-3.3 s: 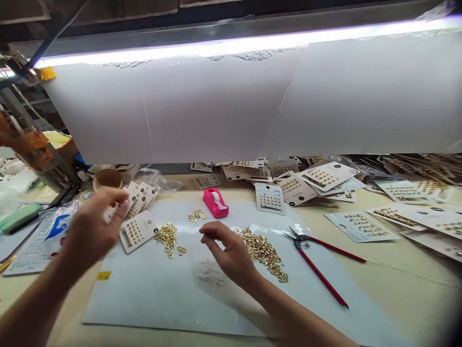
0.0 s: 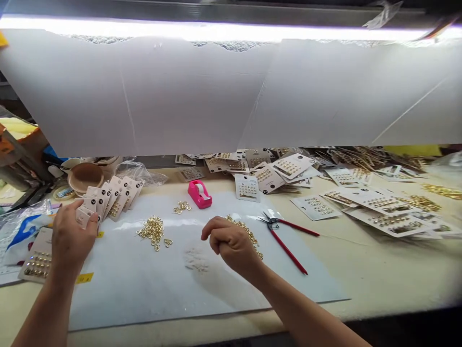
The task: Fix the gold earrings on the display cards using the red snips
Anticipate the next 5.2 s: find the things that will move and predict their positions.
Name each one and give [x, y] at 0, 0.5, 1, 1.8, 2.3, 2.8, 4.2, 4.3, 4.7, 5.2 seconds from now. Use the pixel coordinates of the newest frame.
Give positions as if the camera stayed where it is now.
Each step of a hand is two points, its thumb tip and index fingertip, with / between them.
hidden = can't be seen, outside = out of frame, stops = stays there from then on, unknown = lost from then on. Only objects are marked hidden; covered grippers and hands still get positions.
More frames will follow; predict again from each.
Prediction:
white display card with gold earrings: [247, 187] [246, 185] [211, 231] [185, 231] [167, 224] [162, 226] [157, 212] [157, 214] [147, 205] [145, 204]
left hand: [97, 212]/[87, 199] [114, 227]/[112, 209] [190, 252]/[195, 219] [179, 239]/[183, 234] [155, 217]/[153, 213] [151, 215]/[148, 205] [168, 226]/[163, 218] [166, 225]/[161, 218] [153, 217]/[145, 205] [152, 217]/[145, 205]
right hand: [221, 242]/[219, 252] [235, 192]/[251, 185] [225, 242]/[204, 226] [200, 215]/[196, 207] [187, 226]/[194, 225] [181, 227]/[182, 230] [180, 240]/[169, 225] [179, 243]/[167, 229] [183, 242]/[176, 247] [177, 237]/[172, 240]

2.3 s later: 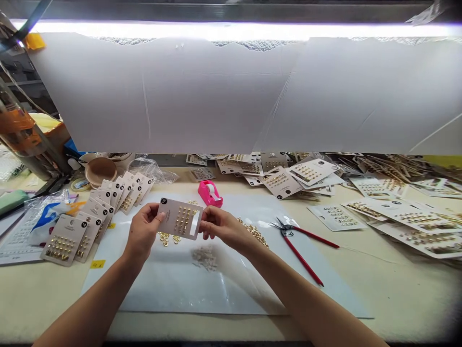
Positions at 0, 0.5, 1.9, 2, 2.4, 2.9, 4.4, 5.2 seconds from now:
white display card with gold earrings: [179, 219] [174, 219] [170, 206] [169, 208] [160, 199] [158, 198] [176, 207] [182, 211]
left hand: [167, 211]/[166, 207] [164, 209]/[162, 199] [179, 220]/[174, 213] [178, 220]/[173, 213] [165, 211]/[157, 199] [165, 211]/[158, 199] [181, 224]/[172, 213] [183, 229]/[180, 216]
right hand: [199, 223]/[205, 222] [192, 223]/[194, 226] [191, 236]/[180, 221] [189, 238]/[178, 224] [193, 239]/[185, 242] [186, 233]/[182, 235] [191, 224]/[188, 228] [193, 228]/[188, 231]

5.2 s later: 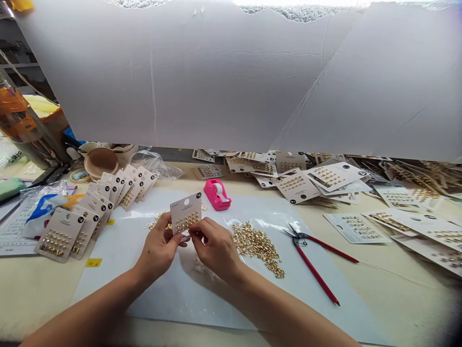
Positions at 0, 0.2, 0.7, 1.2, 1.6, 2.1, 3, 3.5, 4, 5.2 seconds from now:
white display card with gold earrings: [186, 214] [186, 212] [191, 220] [182, 226] [182, 224] [183, 223] [186, 225] stops
red-handled snips: [309, 246] [309, 246] [309, 246] [309, 246] [309, 246] [309, 246] [309, 246] [308, 243] [314, 248] [262, 238]
left hand: [186, 233]/[183, 218] [186, 231]/[181, 216] [188, 234]/[183, 211] [186, 235]/[183, 224] [192, 237]/[193, 235] [189, 231]/[190, 228] [192, 238]/[194, 232] [190, 236]/[191, 231] stops
right hand: [196, 232]/[191, 235] [195, 232]/[194, 236] [194, 238]/[188, 236] [197, 239]/[191, 240] [196, 239]/[191, 241] [213, 216]/[207, 215] [238, 220]/[235, 223] [287, 229]/[286, 224] [304, 251]/[308, 238] [254, 243]/[266, 239]

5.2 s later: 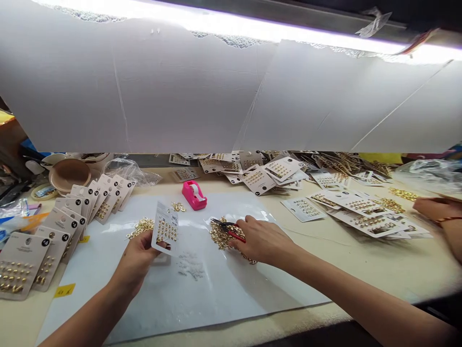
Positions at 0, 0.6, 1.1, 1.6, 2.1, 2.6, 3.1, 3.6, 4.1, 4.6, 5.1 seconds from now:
white display card with gold earrings: [166, 229] [166, 228] [166, 229] [166, 229] [166, 229] [167, 230] [166, 230] [168, 233] [168, 234] [169, 235] [171, 238]
red-handled snips: [234, 230] [233, 228] [232, 226] [229, 227] [229, 227] [230, 225] [230, 227] [205, 251] [194, 256] [192, 258] [201, 257]
left hand: [170, 241]/[171, 239] [170, 241]/[170, 238] [170, 242]/[170, 239] [170, 241]/[170, 239] [169, 241]/[170, 239] [171, 242]/[171, 242] [171, 241]/[171, 241] [174, 246]/[175, 242] [174, 250]/[176, 244] [172, 256]/[177, 247] [173, 251]/[176, 248]
right hand: [230, 237]/[239, 232] [230, 236]/[240, 230] [229, 235]/[236, 225] [228, 235]/[234, 227] [227, 235]/[233, 227] [229, 234]/[233, 223] [228, 235]/[232, 225] [210, 267]/[203, 243] [202, 274]/[196, 250] [200, 272]/[191, 253] [209, 266]/[201, 241]

